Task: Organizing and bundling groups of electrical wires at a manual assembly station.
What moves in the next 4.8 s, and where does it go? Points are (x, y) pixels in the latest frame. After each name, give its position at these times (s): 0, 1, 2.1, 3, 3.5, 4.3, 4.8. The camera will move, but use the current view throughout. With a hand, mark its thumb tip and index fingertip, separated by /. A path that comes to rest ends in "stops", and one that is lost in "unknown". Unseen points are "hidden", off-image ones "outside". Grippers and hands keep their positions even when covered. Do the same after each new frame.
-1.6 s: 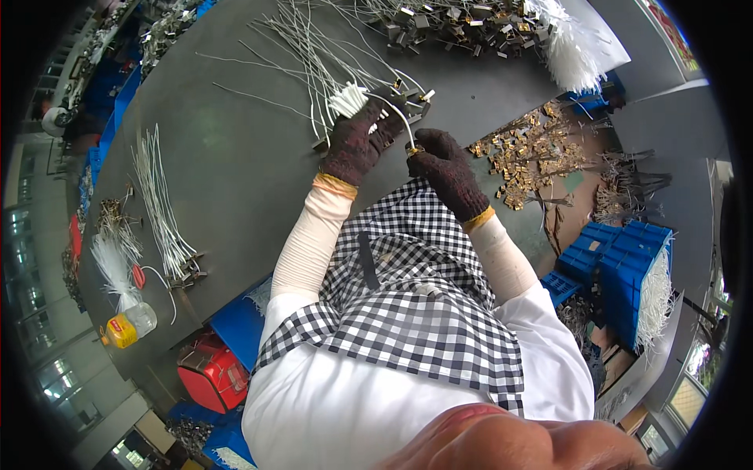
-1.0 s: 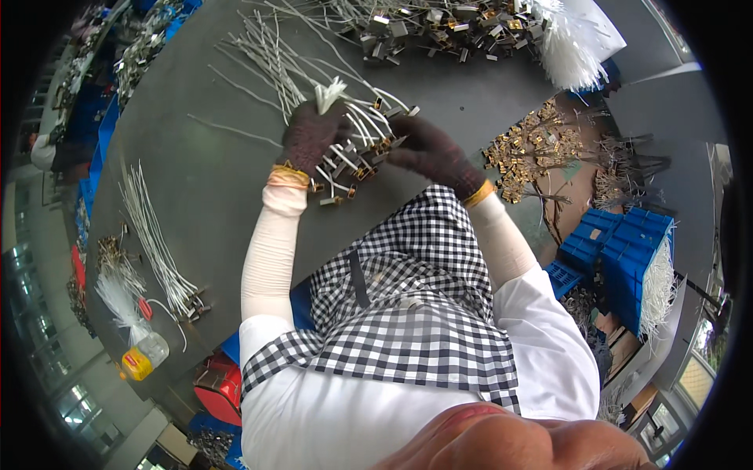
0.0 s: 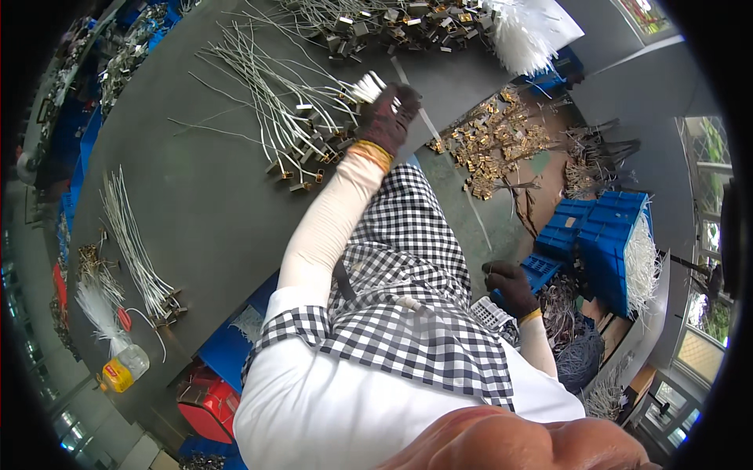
bundle of short white sleeves: (369, 88) (252, 83) (281, 130) (383, 91) (306, 65) (374, 150) (317, 119)
white wire with metal terminal: (447, 159) (387, 175) hidden hidden hidden hidden hidden
white wire with metal terminal: hidden hidden hidden (447, 149) (424, 165) (381, 128) (354, 143)
left hand: (405, 103)/(407, 93) (274, 74)/(283, 67) (306, 127)/(316, 128) (413, 102)/(417, 92) (329, 59)/(339, 55) (392, 158)/(397, 146) (343, 124)/(355, 124)
right hand: (490, 275)/(485, 267) (473, 280)/(466, 272) (398, 59)/(406, 43) (485, 254)/(482, 253) (480, 282)/(477, 280) (393, 191)/(386, 189) (376, 183)/(372, 164)

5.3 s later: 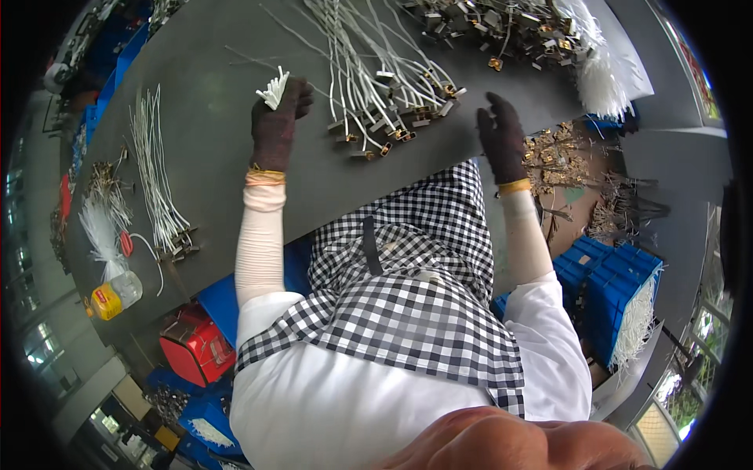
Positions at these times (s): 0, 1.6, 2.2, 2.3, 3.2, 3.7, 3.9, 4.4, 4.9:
bundle of short white sleeves: (274, 90) (306, 127) (333, 129) stops
left hand: (301, 84)/(306, 84) (308, 134)/(318, 120) (332, 133)/(345, 116) (334, 136)/(345, 117) (326, 143)/(341, 116) (327, 141)/(341, 115) (327, 140)/(340, 116) (327, 138)/(338, 115) (332, 133)/(339, 117)
right hand: (478, 110)/(487, 92) (490, 102)/(497, 87) (489, 99)/(495, 87) (491, 101)/(499, 87) (502, 299)/(500, 294) (510, 301)/(508, 295) (510, 301)/(507, 295) (505, 309)/(502, 303) (501, 312)/(498, 305)

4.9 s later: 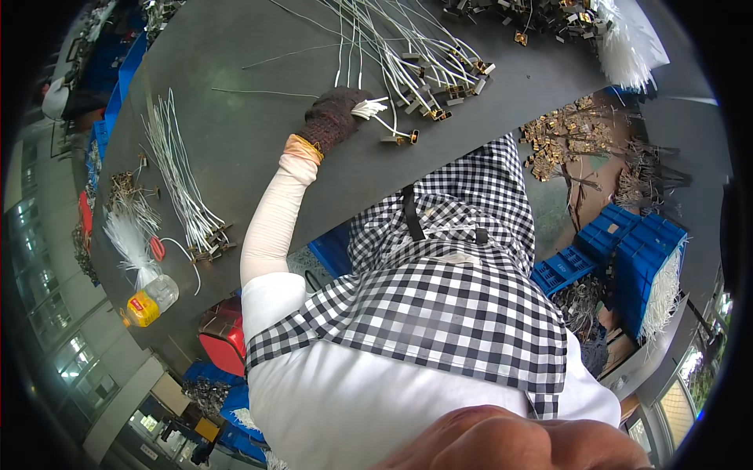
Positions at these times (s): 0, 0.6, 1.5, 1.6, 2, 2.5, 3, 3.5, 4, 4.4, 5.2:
bundle of short white sleeves: (368, 109) (366, 111) (319, 96) (320, 102) (327, 82) (357, 110) (381, 120) (385, 117) (386, 122) (394, 117) (378, 120)
bunch of white wires with metal terminals: (409, 56) (409, 56) (409, 56) (409, 56) (409, 56) (409, 56) (409, 56) (400, 62) (409, 58) (407, 55) (388, 53)
left hand: (363, 116)/(369, 100) (362, 118)/(368, 100) (330, 99)/(319, 99) (328, 107)/(316, 102) (330, 83)/(323, 75) (356, 120)/(359, 102) (370, 121)/(390, 108) (380, 103)/(392, 87) (388, 106)/(396, 94) (379, 113)/(400, 95) (379, 122)/(385, 107)
right hand: (536, 284)/(533, 277) (536, 287)/(532, 280) (537, 84)/(546, 68) (524, 72)/(532, 58) stops

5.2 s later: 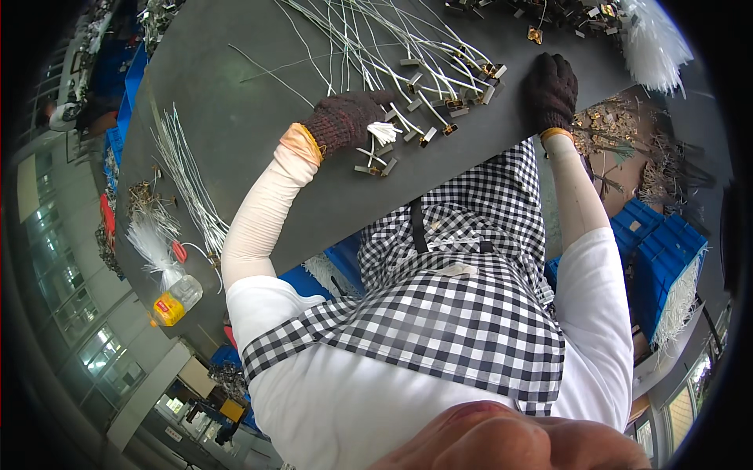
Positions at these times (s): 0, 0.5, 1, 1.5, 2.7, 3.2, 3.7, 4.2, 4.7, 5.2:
bundle of short white sleeves: (382, 132) (382, 118) (384, 118) (384, 116) (428, 122) (393, 122) (396, 120) (399, 121) (414, 106) (413, 110)
bunch of white wires with metal terminals: (382, 65) (380, 56) (380, 57) (368, 58) (366, 53) (349, 57) stops
small bunch of white wires with brass terminals: hidden hidden hidden (454, 51) (454, 51) (454, 51) (440, 44) (437, 42) (446, 44) (445, 38)
left hand: (383, 134)/(389, 116) (360, 120)/(381, 99) (353, 115)/(377, 97) (352, 121)/(387, 100) (399, 128)/(425, 95) (369, 130)/(387, 104) (371, 128)/(393, 94) (370, 131)/(388, 102) (407, 103)/(406, 90) (415, 111)/(423, 98)
right hand: (537, 68)/(547, 53) (535, 71)/(546, 54) (535, 71)/(547, 53) (538, 69)/(549, 53) (535, 70)/(545, 53) (538, 75)/(543, 65) (461, 59)/(463, 47) (449, 101)/(449, 93) (441, 111)/(437, 92) (452, 89)/(450, 72)

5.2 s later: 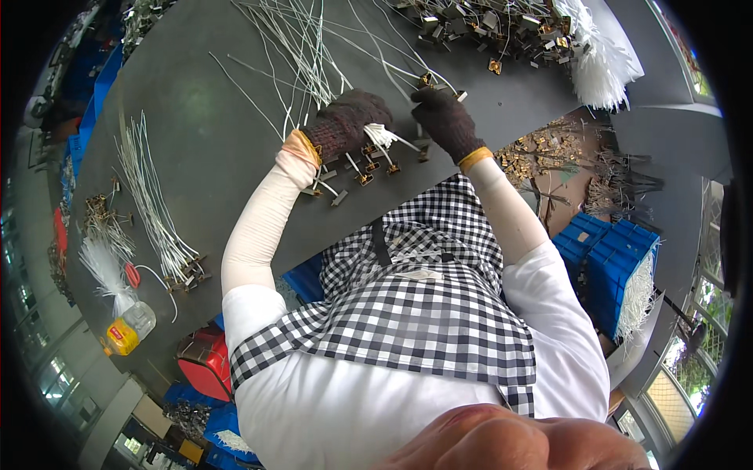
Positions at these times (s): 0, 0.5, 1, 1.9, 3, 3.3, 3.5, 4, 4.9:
bundle of short white sleeves: (378, 134) (350, 125) (273, 162) (286, 169) (266, 151) (279, 156) (298, 163) (309, 168) (320, 197)
bunch of white wires with metal terminals: (318, 80) (303, 78) (315, 119) (315, 119) (315, 119) (315, 119) (315, 120) (313, 116) (306, 117)
left hand: (380, 134)/(387, 122) (348, 120)/(345, 110) (268, 159)/(274, 142) (274, 166)/(286, 155) (264, 154)/(276, 138) (276, 160)/(282, 140) (294, 167)/(302, 150) (302, 166)/(314, 150) (322, 179)/(336, 167)
right hand: (415, 114)/(412, 100) (390, 134)/(385, 110) (419, 130)/(408, 107) stops

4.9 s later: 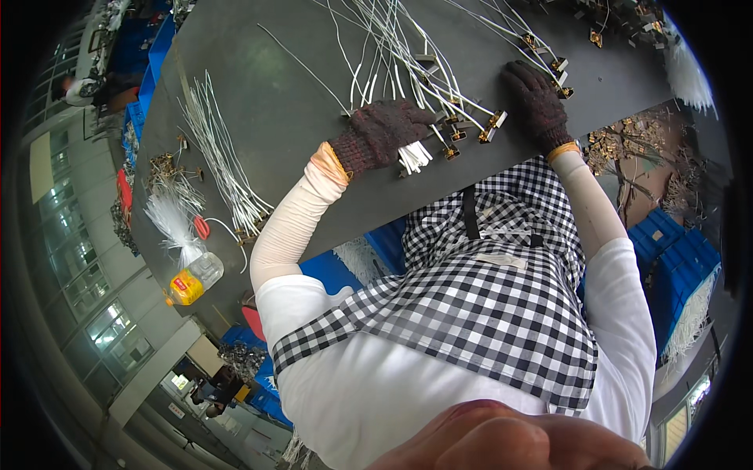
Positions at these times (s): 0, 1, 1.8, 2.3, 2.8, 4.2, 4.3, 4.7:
bundle of short white sleeves: (413, 155) (416, 139) (419, 147) (410, 153) (420, 147) stops
left hand: (416, 136)/(432, 125) (393, 136)/(416, 127) (399, 135)/(415, 129) (389, 138)/(412, 135) (403, 140)/(424, 126) (410, 158)/(419, 131) stops
right hand: (519, 97)/(506, 70) (518, 95)/(506, 70) (519, 96)/(507, 71) (519, 96)/(507, 71) (518, 97)/(507, 71) (436, 106)/(439, 82) (438, 108)/(439, 84) (444, 110)/(436, 84)

